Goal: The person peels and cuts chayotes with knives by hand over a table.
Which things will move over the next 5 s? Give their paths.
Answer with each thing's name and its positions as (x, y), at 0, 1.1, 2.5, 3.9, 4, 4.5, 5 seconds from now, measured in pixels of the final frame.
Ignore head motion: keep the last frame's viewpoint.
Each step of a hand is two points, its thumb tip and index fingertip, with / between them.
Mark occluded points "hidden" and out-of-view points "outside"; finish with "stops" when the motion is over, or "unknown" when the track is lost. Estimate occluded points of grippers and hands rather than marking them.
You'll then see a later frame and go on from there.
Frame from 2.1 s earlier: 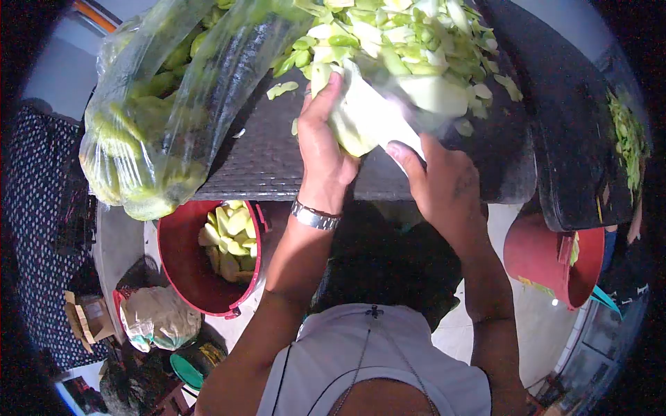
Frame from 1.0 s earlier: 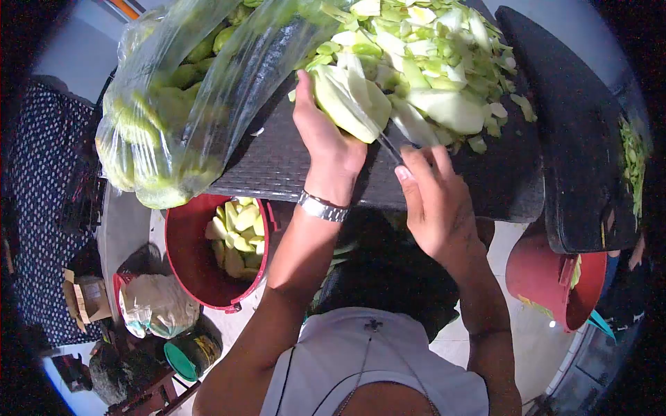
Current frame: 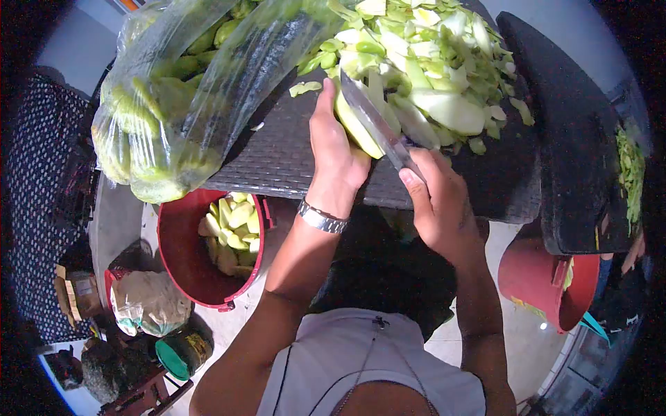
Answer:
large knife with red handle: (385, 135) (435, 103) (394, 75) (485, 68) (485, 62) (430, 97) (420, 148)
peeled chayote half: (360, 114) (371, 117) (316, 84) hidden hidden hidden hidden
peeled chayote half: (450, 111) (450, 111) (450, 111) (484, 103) (482, 104) (421, 130) (419, 144)
left hand: (327, 83)/(357, 73) (347, 81)/(328, 73) (305, 72)/(312, 60) (414, 140)/(402, 113) (433, 123)/(421, 92) (431, 140)/(428, 95) (417, 163)/(412, 126)
right hand: (409, 172)/(408, 155) (429, 125)/(438, 123) (346, 100)/(385, 83) (485, 107)/(507, 89) (486, 106)/(504, 84) (437, 132)/(462, 94) (426, 175)/(444, 107)

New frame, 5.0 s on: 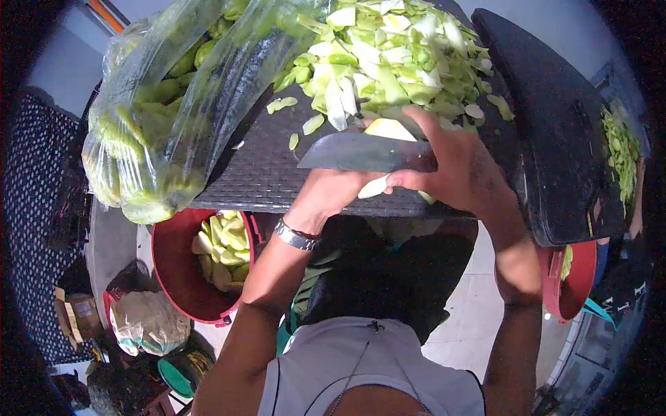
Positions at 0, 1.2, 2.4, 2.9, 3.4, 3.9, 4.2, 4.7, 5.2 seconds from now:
large knife with red handle: (390, 155) (436, 85) (406, 183) (402, 175) (399, 177) (401, 170) (371, 176) (372, 178) (380, 173)
peeled chayote half: (385, 152) (329, 130) (364, 143) (383, 162) (382, 161) (343, 135) (347, 142) (356, 147) (367, 155)
left hand: (390, 170)/(384, 133) (277, 101)/(348, 95) (337, 120)/(369, 102) (357, 141)/(396, 136) (358, 140)/(402, 138) (305, 115)/(341, 99) (309, 120)/(350, 113) (317, 124)/(357, 119) (359, 139)/(369, 122)
right hand: (398, 181)/(413, 112) (446, 119)/(449, 115) (404, 199)/(405, 208) (400, 192)/(393, 200) (400, 190)/(391, 196) (405, 197)/(409, 189) (400, 216)/(398, 206) (401, 224)/(399, 212) (390, 202)/(395, 187)

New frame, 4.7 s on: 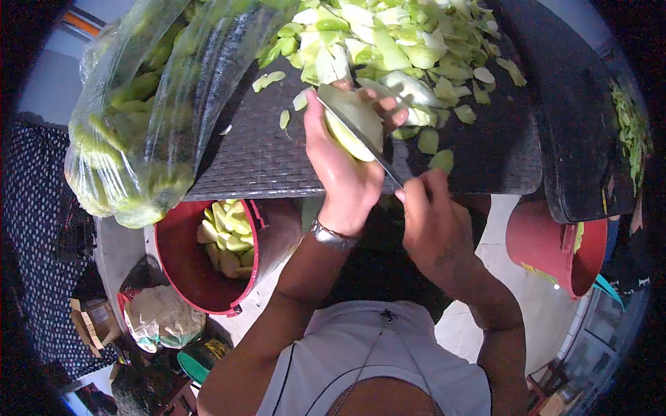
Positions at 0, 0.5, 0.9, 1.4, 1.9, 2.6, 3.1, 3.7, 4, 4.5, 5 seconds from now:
large knife with red handle: (375, 154) (384, 149) (421, 92) (403, 160) (433, 89) (404, 10) (463, 104) (466, 17) (483, 93) (490, 139) (501, 144)
peeled chayote half: (352, 123) (363, 133) (332, 117) (207, 241) hidden hidden hidden hidden hidden hidden hidden
pile of chayote peels: (387, 46) (387, 46) (387, 46) (387, 46) (382, 21) (375, 17) (386, 10) stops
left hand: (305, 98)/(352, 88) (355, 112)/(366, 91) (304, 92)/(341, 77) (223, 254)/(215, 225) (234, 242)/(219, 218) (347, 82)/(349, 63) (267, 33)/(260, 29) (195, 67)/(190, 63) (196, 76)/(190, 75) (192, 74)/(186, 74) (194, 61)/(188, 61)
right hand: (411, 205)/(408, 192) (397, 181)/(401, 164) (417, 118)/(418, 112) (443, 171)/(436, 162) (467, 98)/(470, 91) (421, 10)/outside (490, 99)/(488, 87) (485, 27)/(469, 28) (487, 132)/(467, 108) (491, 183)/(481, 166) (499, 186)/(493, 178)

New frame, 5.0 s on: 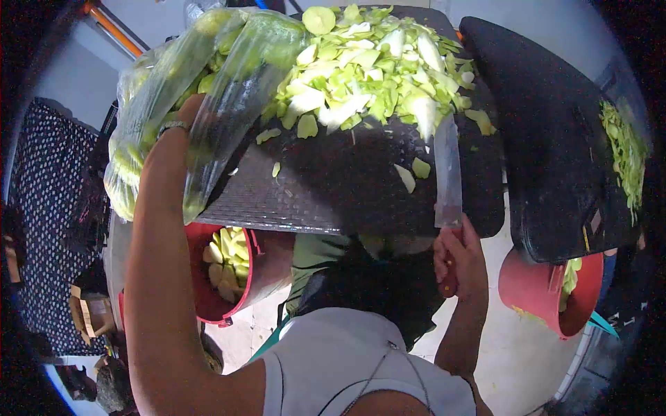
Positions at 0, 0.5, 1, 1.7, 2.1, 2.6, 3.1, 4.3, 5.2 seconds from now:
large knife with red handle: (448, 192) (450, 193) (445, 190) (458, 165) (372, 133) (336, 148) (400, 105) (358, 157) (325, 159)
whole green chayote: hidden hidden hidden (168, 27) (333, 141) (317, 158) (251, 119) (330, 180) (339, 157)
left hand: (214, 107)/(209, 106) (210, 119)/(205, 118) (212, 109)/(208, 107) (194, 34)/(177, 23) (340, 168)/(334, 125) (333, 175)/(323, 138) (188, 119)/(255, 83) (352, 184)/(346, 151) (343, 192)/(335, 140)
right hand: (442, 229)/(442, 222) (443, 233)/(441, 221) (438, 233)/(438, 218) (432, 211)/(438, 201) (383, 179)/(418, 162) (354, 169)/(387, 149) (429, 149)/(420, 131) (372, 179)/(401, 154) (342, 183)/(378, 165)

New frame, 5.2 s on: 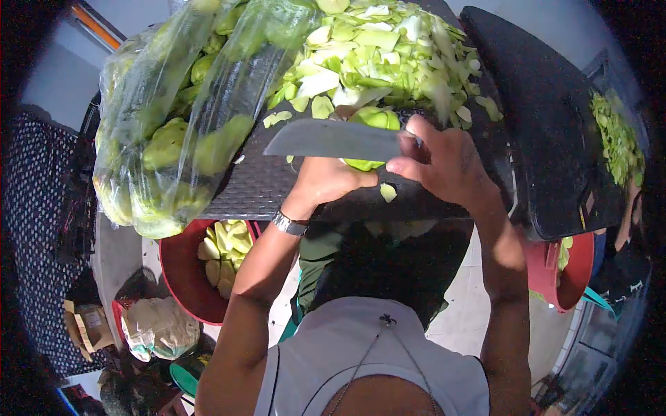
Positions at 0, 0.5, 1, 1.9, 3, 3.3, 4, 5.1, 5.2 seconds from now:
large knife with red handle: (364, 142) (419, 92) (384, 158) (403, 111) (346, 166) (390, 109) (385, 102) (364, 167) (363, 174)
whole green chayote: (369, 140) (340, 126) (381, 139) (368, 148) (359, 154) (353, 158) (359, 158) stops
left hand: (375, 177)/(364, 123) (363, 143)/(345, 89) (400, 170)/(381, 136) (381, 178)/(359, 134) (369, 177)/(369, 159) (376, 187)/(374, 162) (370, 163)/(375, 149) (344, 160)/(371, 162) (339, 161)/(374, 166)
right hand: (387, 168)/(416, 150) (441, 111)/(451, 120) (404, 181)/(433, 160) (420, 135)/(437, 130) (367, 187)/(393, 163) (406, 137)/(427, 130) (407, 133)/(424, 135) (381, 188)/(411, 171) (378, 192)/(408, 175)

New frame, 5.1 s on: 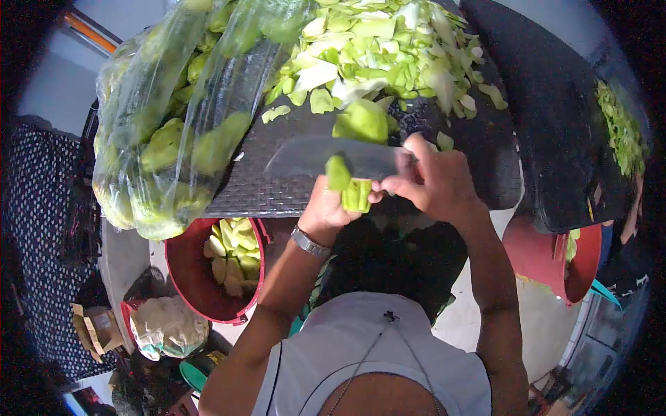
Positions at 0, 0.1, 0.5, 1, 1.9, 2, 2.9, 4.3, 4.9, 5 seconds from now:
large knife with red handle: (364, 160) (363, 168) (370, 149) (414, 91) (402, 96) (388, 96) (364, 158) (371, 160) (367, 154) (377, 139)
whole green chayote: (360, 149) (363, 152) (362, 152) (356, 154) (340, 106) (345, 111) (364, 134) (369, 156) (377, 160) (375, 165)
left hand: (344, 154)/(372, 155) (338, 155)/(375, 160) (352, 174)/(379, 164) (348, 171)/(379, 157) (318, 87)/(357, 87) (313, 87)/(354, 83) (336, 116)/(370, 116) (346, 129)/(384, 142) (348, 140)/(386, 147) (351, 141)/(388, 149)
right hand: (382, 182)/(413, 164) (379, 187)/(411, 167) (393, 173)/(421, 147) (424, 115)/(446, 110) (421, 133)/(419, 147) (397, 141)/(412, 149) (381, 182)/(410, 157) (391, 178)/(414, 150) (391, 178)/(412, 144) (402, 160)/(422, 131)

